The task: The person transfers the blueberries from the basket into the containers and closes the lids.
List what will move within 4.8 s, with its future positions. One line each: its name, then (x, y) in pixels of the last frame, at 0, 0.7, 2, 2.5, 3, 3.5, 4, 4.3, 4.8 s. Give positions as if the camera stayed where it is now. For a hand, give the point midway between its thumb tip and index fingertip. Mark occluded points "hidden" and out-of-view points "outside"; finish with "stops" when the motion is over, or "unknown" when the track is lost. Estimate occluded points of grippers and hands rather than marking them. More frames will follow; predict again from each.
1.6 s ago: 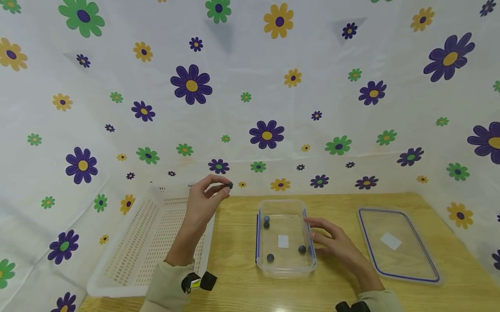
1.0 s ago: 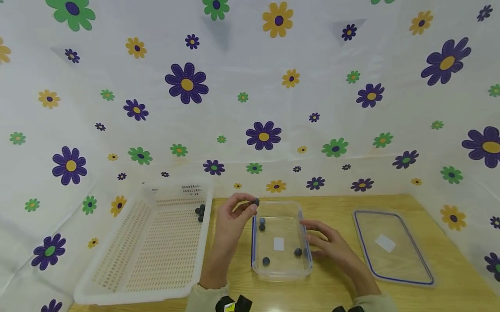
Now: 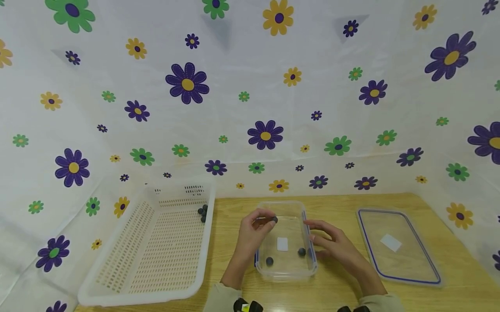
dark blueberry: (275, 219) (299, 237) stops
dark blueberry: (205, 211) (205, 211) (205, 211) (205, 211) (205, 211) (206, 210) (204, 211) (193, 197) (199, 183)
left hand: (276, 218) (277, 218) (201, 183) (201, 200) (207, 208) (209, 209) (206, 208) (198, 195) (201, 180)

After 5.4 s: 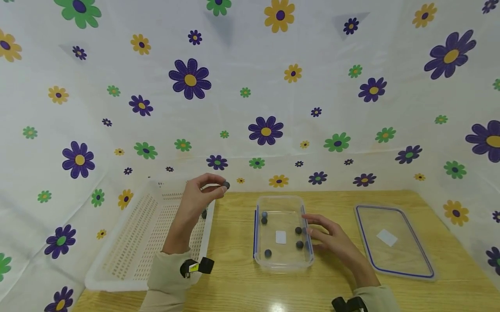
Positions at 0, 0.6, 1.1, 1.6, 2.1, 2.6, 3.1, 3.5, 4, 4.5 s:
dark blueberry: (226, 185) (253, 199) (268, 208) (271, 243) stops
left hand: (227, 185) (255, 200) (271, 209) (278, 212) (278, 211) (260, 204) (222, 186) (206, 179) (203, 189) (205, 202)

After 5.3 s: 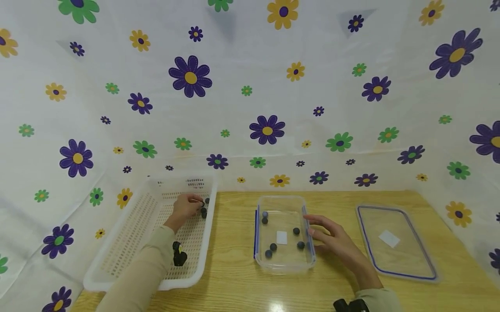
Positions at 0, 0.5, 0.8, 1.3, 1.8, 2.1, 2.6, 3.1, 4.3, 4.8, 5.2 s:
dark blueberry: (202, 205) (200, 186) (205, 180) (223, 181) (246, 192) (259, 198) (275, 212) (278, 261) stops
left hand: (205, 201) (202, 182) (207, 177) (224, 179) (246, 192) (260, 198) (275, 209) (278, 212) (255, 204) (203, 190) (201, 184)

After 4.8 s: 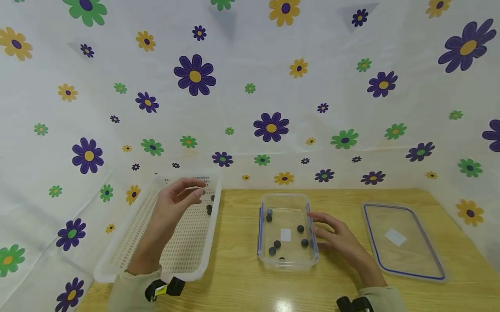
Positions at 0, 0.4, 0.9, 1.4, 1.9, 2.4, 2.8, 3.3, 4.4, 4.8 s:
dark blueberry: (209, 207) (209, 207) (209, 207) (209, 207) (207, 200) (205, 184) (217, 178) (239, 185) (273, 204) (275, 206)
left hand: (207, 187) (206, 181) (210, 196) (212, 204) (211, 198) (209, 183) (220, 179) (242, 187) (279, 206) (280, 209)

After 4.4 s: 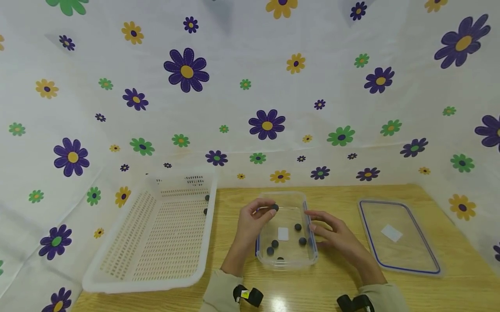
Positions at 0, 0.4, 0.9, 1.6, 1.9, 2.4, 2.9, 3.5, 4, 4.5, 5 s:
dark blueberry: (275, 207) (278, 210) (292, 215) stops
dark blueberry: (205, 211) (205, 211) (205, 211) (205, 211) (205, 211) (205, 211) (205, 211) (205, 211) (204, 211) (201, 193) (210, 183)
left hand: (276, 206) (278, 208) (278, 209) (274, 204) (257, 199) (205, 179) (202, 186) (210, 206) (209, 207) (206, 192) (212, 181)

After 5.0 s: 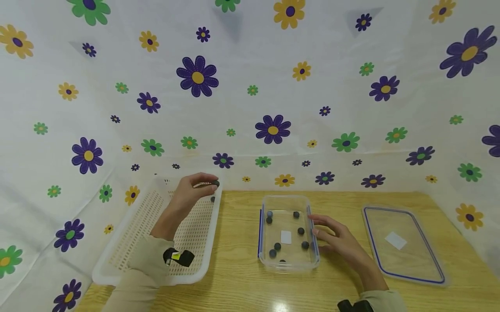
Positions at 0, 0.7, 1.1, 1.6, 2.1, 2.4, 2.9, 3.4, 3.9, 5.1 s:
dark blueberry: (216, 184) (245, 189) (261, 198) (277, 210) (279, 215) (282, 217) (292, 266) stops
left hand: (218, 183) (248, 190) (264, 198) (278, 209) (281, 214) (283, 215) (282, 216) (280, 213) (250, 199) (210, 185)

